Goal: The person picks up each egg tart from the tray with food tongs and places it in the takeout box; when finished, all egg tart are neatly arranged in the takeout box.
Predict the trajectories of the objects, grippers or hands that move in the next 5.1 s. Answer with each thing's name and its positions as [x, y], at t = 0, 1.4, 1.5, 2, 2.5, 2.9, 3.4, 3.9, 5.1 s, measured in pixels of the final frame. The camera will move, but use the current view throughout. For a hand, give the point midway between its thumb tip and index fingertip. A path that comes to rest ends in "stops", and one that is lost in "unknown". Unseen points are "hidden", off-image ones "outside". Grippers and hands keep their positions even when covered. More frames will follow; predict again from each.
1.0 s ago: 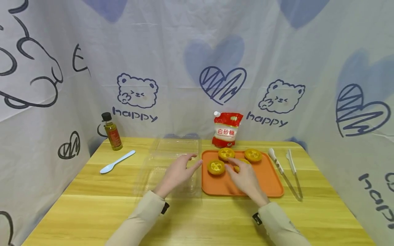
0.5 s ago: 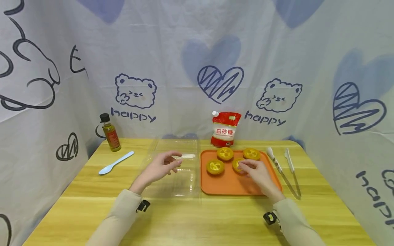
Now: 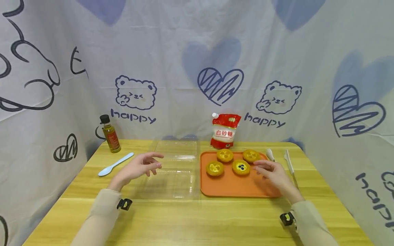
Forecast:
white-tipped metal food tongs: [285, 165] [285, 165] [285, 165] [284, 171] [284, 167] [277, 163] [271, 160] [271, 162] [270, 165]
left hand: [163, 159] [147, 166] stops
right hand: [250, 163] [280, 173] [280, 174] [280, 178] [280, 173] [277, 167] [273, 163] [273, 164] [271, 166]

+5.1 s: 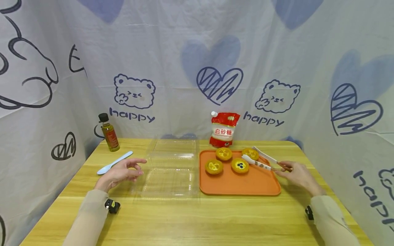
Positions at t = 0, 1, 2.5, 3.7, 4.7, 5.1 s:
white-tipped metal food tongs: [268, 163] [268, 160] [229, 161] [199, 162] [182, 167] [176, 169]
egg tart with yellow fruit topping: [250, 154] [249, 151] [208, 152] [177, 156] [161, 165] [156, 170]
right hand: [270, 164] [272, 163] [235, 163] [207, 166] [191, 166] [185, 167]

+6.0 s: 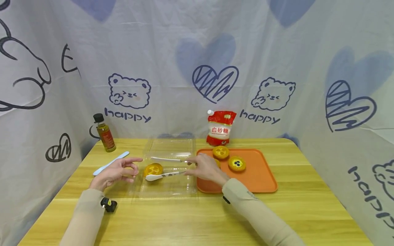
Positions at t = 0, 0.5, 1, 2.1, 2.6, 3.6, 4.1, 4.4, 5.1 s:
white-tipped metal food tongs: [174, 167] [174, 168] [174, 168] [205, 161] [216, 160] [240, 161] [252, 162] [257, 164] [258, 169]
right hand: [184, 165] [184, 165] [185, 165] [213, 163] [223, 163] [245, 164] [256, 165] [260, 166] [262, 170]

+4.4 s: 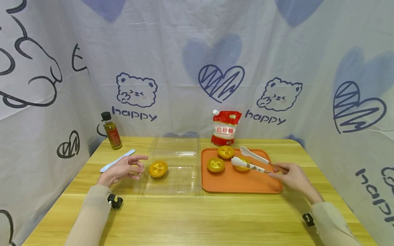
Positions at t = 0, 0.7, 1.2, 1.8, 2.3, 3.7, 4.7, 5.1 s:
white-tipped metal food tongs: [262, 164] [263, 169] [263, 170] [256, 167] [245, 164] [202, 173] [188, 179] [190, 176]
egg tart with blueberries: [241, 165] [241, 165] [241, 164] [234, 159] [223, 158] [178, 171] [166, 182] [167, 182]
right hand: [265, 166] [267, 170] [266, 170] [262, 168] [252, 166] [211, 173] [196, 175] [198, 174]

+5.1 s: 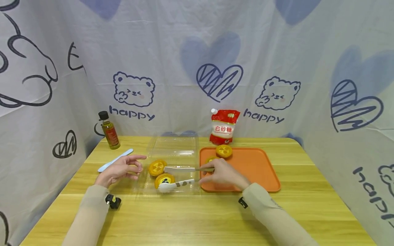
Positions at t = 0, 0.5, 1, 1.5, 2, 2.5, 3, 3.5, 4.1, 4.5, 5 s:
white-tipped metal food tongs: [188, 176] [192, 176] [187, 177] [191, 173] [207, 167] [218, 163] [229, 161] [236, 163] [236, 168] [235, 167] [233, 166]
right hand: [197, 174] [201, 173] [197, 174] [201, 171] [215, 166] [225, 164] [235, 163] [242, 164] stops

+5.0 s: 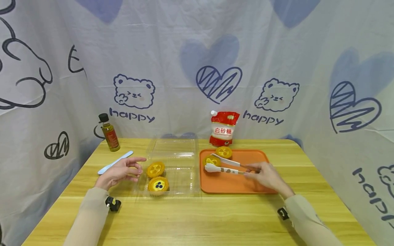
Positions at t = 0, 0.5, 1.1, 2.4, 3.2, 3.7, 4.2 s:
white-tipped metal food tongs: [233, 167] [228, 164] [218, 162] [199, 165] [194, 167] [196, 166] [197, 165]
egg tart with pale yellow fruit pieces: [212, 163] [207, 155] [194, 156] [177, 163] [174, 169] stops
right hand: [240, 167] [235, 165] [225, 164] [206, 164] stops

